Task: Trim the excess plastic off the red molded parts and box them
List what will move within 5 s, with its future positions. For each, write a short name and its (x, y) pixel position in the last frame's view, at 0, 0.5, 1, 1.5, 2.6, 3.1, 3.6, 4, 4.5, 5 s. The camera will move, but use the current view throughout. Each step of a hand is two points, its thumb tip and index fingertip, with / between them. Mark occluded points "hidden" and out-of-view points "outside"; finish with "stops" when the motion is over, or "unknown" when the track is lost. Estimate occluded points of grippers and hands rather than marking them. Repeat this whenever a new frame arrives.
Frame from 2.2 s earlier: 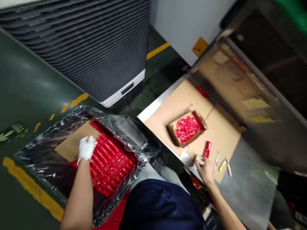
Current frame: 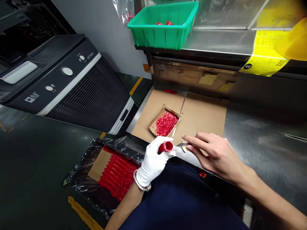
cream-handled utility knife: (185, 145) (178, 144) (179, 146) (178, 146) (179, 143) (177, 141) (174, 151) (172, 152) (172, 151) (179, 150)
left hand: (173, 151)/(171, 140) (170, 153)/(169, 142) (171, 153)/(169, 143) (171, 152)/(169, 141) (171, 152)/(162, 142) (160, 151)/(164, 143) (160, 157)/(167, 149) (159, 157)/(166, 149) (158, 154)/(164, 146) (158, 152)/(163, 143)
right hand: (191, 147)/(183, 138) (185, 147)/(178, 138) (186, 149)/(179, 140) (184, 149)/(179, 143) (169, 145)/(175, 156) (175, 144)/(174, 142) (179, 152)/(177, 146) (178, 153)/(176, 148) (178, 152)/(176, 148) (172, 152)/(181, 159)

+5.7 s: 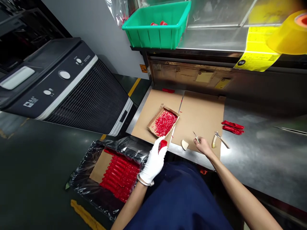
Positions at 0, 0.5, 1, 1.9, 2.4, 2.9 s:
red molded plastic part: (163, 145) (159, 152) (156, 153) (147, 168) (143, 169) (142, 174)
beige wedge-shaped pad: (185, 145) (185, 145) (183, 144) (159, 160) (157, 159) (162, 154)
left hand: (165, 147)/(164, 138) (154, 139)/(156, 138) (153, 138)/(158, 141) (155, 143)/(157, 151) (151, 141)/(152, 154) (149, 142)/(151, 151)
right hand: (191, 139)/(193, 141) (195, 137)/(197, 135) (181, 145)/(183, 143) (154, 180)/(140, 174) (151, 177)/(140, 172) (149, 169)/(147, 162)

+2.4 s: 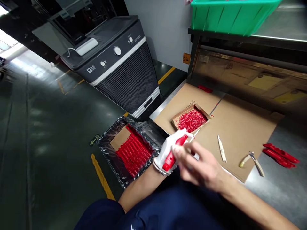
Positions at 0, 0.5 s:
right hand: (181, 163)/(176, 153) (182, 155)/(182, 147)

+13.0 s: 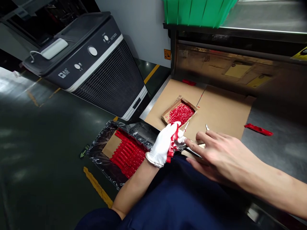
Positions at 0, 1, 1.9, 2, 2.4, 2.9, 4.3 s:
red molded plastic part: (173, 143) (171, 144) (169, 136) (169, 137) (170, 136) (171, 137) (174, 145)
cream-handled cutting pliers: (189, 149) (186, 149) (182, 142) (182, 143) (183, 144) (183, 143) (182, 150)
left hand: (182, 123)/(179, 130) (183, 126)/(182, 132) (171, 116)/(174, 121) (171, 117)/(173, 124) (174, 117)/(175, 122) (174, 117)/(178, 121) (184, 127)/(182, 134)
right hand: (191, 155)/(189, 144) (192, 149)/(188, 142) (187, 145)/(187, 137) (188, 144)/(189, 138) (188, 146)/(192, 142) (186, 145)/(191, 141) (191, 150)/(193, 150)

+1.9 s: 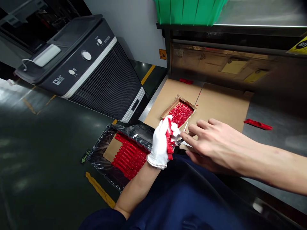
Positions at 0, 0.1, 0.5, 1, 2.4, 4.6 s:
red molded plastic part: (169, 139) (170, 140) (170, 139) (171, 140) (175, 147) hidden
red molded plastic part: (258, 125) (258, 125) (258, 125) (258, 125) (258, 125) (251, 140)
cream-handled cutting pliers: (183, 144) (183, 144) (184, 145) (184, 144) (184, 152) (249, 139)
left hand: (170, 118)/(173, 123) (171, 119)/(172, 126) (173, 119)/(175, 124) (173, 119)/(177, 123) (184, 128)/(183, 135) unknown
right hand: (189, 147)/(188, 138) (190, 147)/(190, 140) (189, 148)/(193, 144) (188, 147)/(192, 143) (193, 151)/(195, 151) (244, 137)/(242, 138)

